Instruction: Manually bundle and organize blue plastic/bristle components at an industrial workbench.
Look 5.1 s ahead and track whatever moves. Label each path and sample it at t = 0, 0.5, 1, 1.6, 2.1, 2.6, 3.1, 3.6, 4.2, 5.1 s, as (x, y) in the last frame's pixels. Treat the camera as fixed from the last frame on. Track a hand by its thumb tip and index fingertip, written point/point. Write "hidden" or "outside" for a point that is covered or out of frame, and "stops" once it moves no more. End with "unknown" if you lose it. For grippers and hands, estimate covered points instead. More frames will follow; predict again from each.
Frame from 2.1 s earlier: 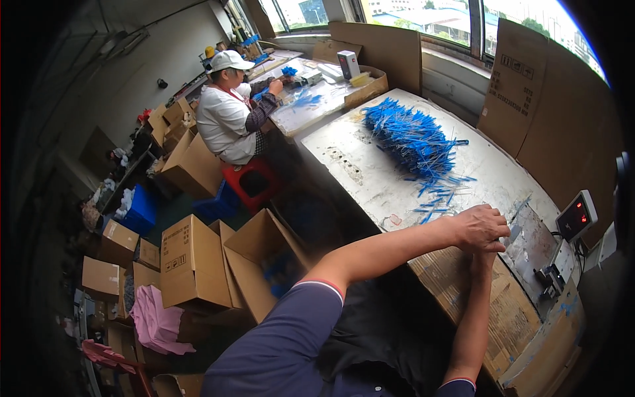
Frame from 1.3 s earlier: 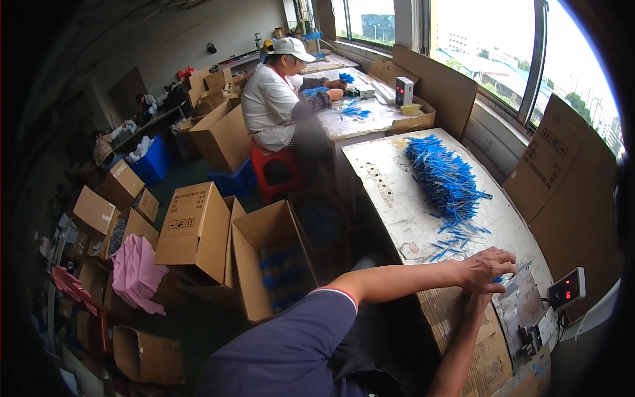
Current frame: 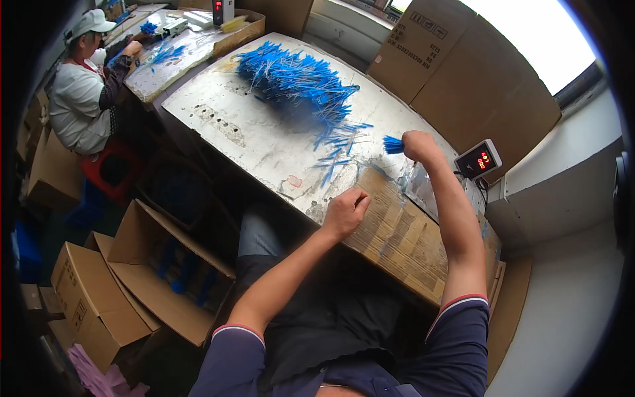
bundle of blue-tipped sticks: (399, 146) (405, 175) (393, 172) (392, 174) (390, 174) (390, 177) (399, 177) (396, 175) (403, 175) (393, 175)
left hand: (368, 199)/(365, 199) (360, 196)/(357, 197) (304, 167)/(303, 160) (290, 155)/(287, 155) (308, 156)/(307, 158) (354, 180)/(352, 181) (343, 197)/(342, 199) (347, 180)/(345, 183) (337, 172)/(333, 162) (330, 165)/(327, 170)
right hand: (406, 149)/(404, 149) (392, 169)/(394, 167) (381, 171)/(379, 169) (377, 174)/(376, 171) (377, 174)/(376, 170) (380, 172)/(372, 165) (387, 172)/(381, 168) (384, 173)/(382, 164) (389, 173)/(388, 170) (383, 172)/(383, 167)

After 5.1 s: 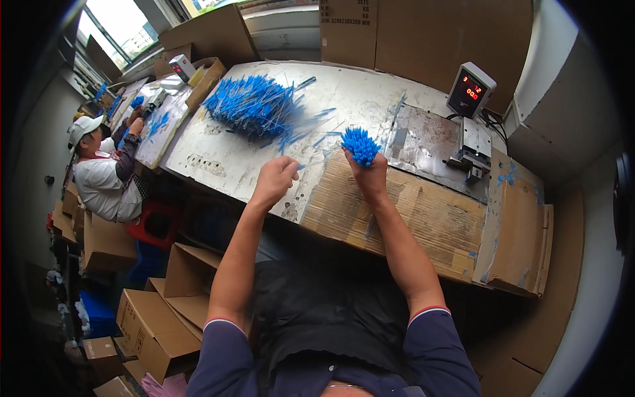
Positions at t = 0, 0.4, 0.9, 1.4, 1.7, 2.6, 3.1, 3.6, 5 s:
bundle of blue-tipped sticks: (361, 149) (343, 156) (347, 154) (349, 155) (349, 156) (350, 156) (353, 155) stops
left hand: (296, 164)/(297, 169) (313, 151)/(313, 154) (314, 144)/(318, 137) (321, 149)/(318, 137) (325, 152)/(320, 139) (331, 149)/(326, 137) (330, 143)/(332, 139) (311, 149)/(316, 144) (270, 146)/(272, 138)
right hand: (348, 151)/(347, 145) (333, 168)/(332, 167) (336, 164)/(333, 162) (336, 166)/(332, 164) (335, 168)/(331, 168) (339, 165)/(333, 163) (337, 165)/(336, 160) (337, 162)/(340, 156) (342, 157)/(342, 159)

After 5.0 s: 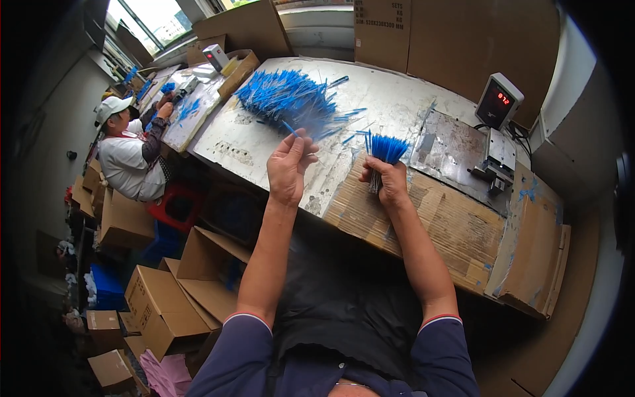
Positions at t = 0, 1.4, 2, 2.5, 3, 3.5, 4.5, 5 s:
bundle of blue-tipped sticks: (384, 155) (379, 155) (408, 146) (407, 143) (379, 152) (408, 142) (416, 144) (418, 144)
left hand: (299, 139)/(302, 131) (358, 150)/(357, 150) (331, 141)/(330, 139) (343, 138)/(341, 136) (362, 142)/(362, 138) (337, 134)/(334, 127) (374, 149)/(373, 147) (380, 156)/(378, 152)
right hand: (369, 156)/(369, 158) (364, 162)/(362, 155) (390, 150)/(390, 145) (391, 147)/(391, 142) (377, 156)/(374, 147) (392, 144)/(392, 141) (399, 139)/(400, 139) (399, 140)/(403, 141)

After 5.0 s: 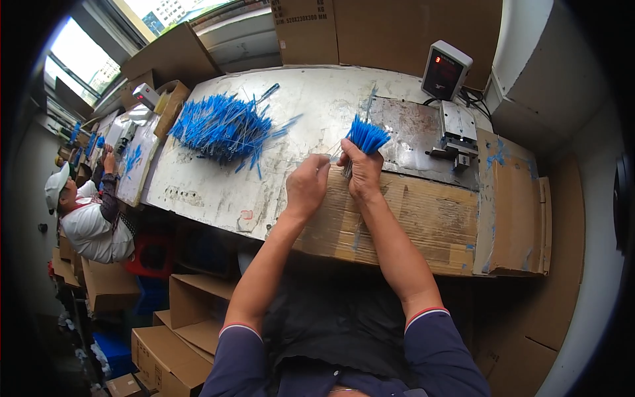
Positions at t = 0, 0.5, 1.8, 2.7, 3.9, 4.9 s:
bundle of blue-tipped sticks: (365, 140) (372, 132) (349, 144) (350, 142) (358, 145) (353, 144)
left hand: (327, 164)/(324, 159) (315, 171)/(313, 168) (280, 142)/(279, 126) (322, 139)/(320, 126) (338, 132)/(337, 128) (335, 139)/(328, 126)
right hand: (343, 141)/(348, 141) (350, 138)/(352, 138) (331, 153)/(333, 148) (333, 151)/(336, 141) (337, 158)/(337, 139) (343, 145)/(339, 139)

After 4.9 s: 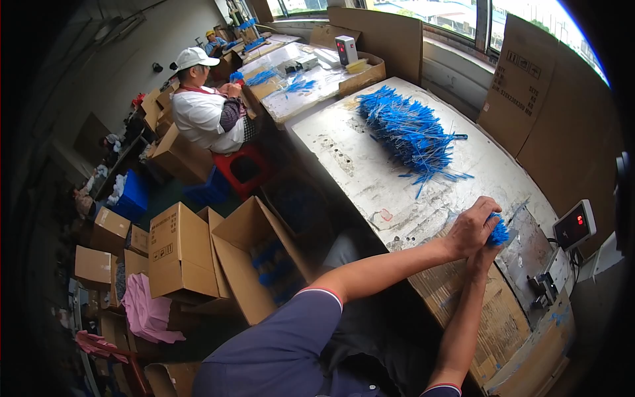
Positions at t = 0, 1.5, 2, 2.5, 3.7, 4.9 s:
bundle of blue-tipped sticks: (497, 231) (494, 234) (493, 229) (490, 225) (462, 227) (479, 225)
left hand: (496, 220)/(498, 208) (501, 241)/(506, 213) (420, 209)/(421, 201) (418, 182)/(412, 175) (429, 218)/(428, 214) (461, 219)/(470, 213)
right hand: (487, 225)/(486, 218) (476, 229)/(485, 216) (480, 223)/(483, 221) (477, 220)/(478, 218) (463, 223)/(465, 218) (464, 228)/(464, 223)

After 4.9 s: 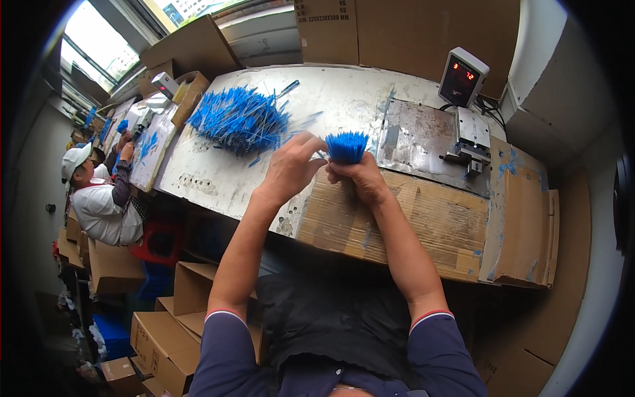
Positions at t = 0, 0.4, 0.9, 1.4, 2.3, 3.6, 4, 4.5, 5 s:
bundle of blue-tipped sticks: (346, 151) (344, 152) (368, 142) (362, 142) (358, 143) (369, 141) (373, 140) (373, 139) (356, 143)
few blue-tipped sticks: hidden hidden hidden hidden hidden (301, 112) (328, 136) (337, 153) (308, 153)
left hand: (321, 160)/(324, 149) (327, 161)/(328, 129) (289, 150)/(287, 144) (275, 137)/(275, 134) (279, 143)/(278, 136) (298, 121)/(295, 117) (331, 143)/(331, 145) (341, 164)/(342, 166) (316, 162)/(315, 164)
right hand: (332, 165)/(331, 160) (330, 170)/(330, 161) (348, 147)/(351, 143) (343, 149)/(343, 146) (342, 150)/(344, 147) (350, 144)/(352, 142) (354, 141)/(357, 136) (353, 144)/(357, 139) (351, 146)/(352, 140)

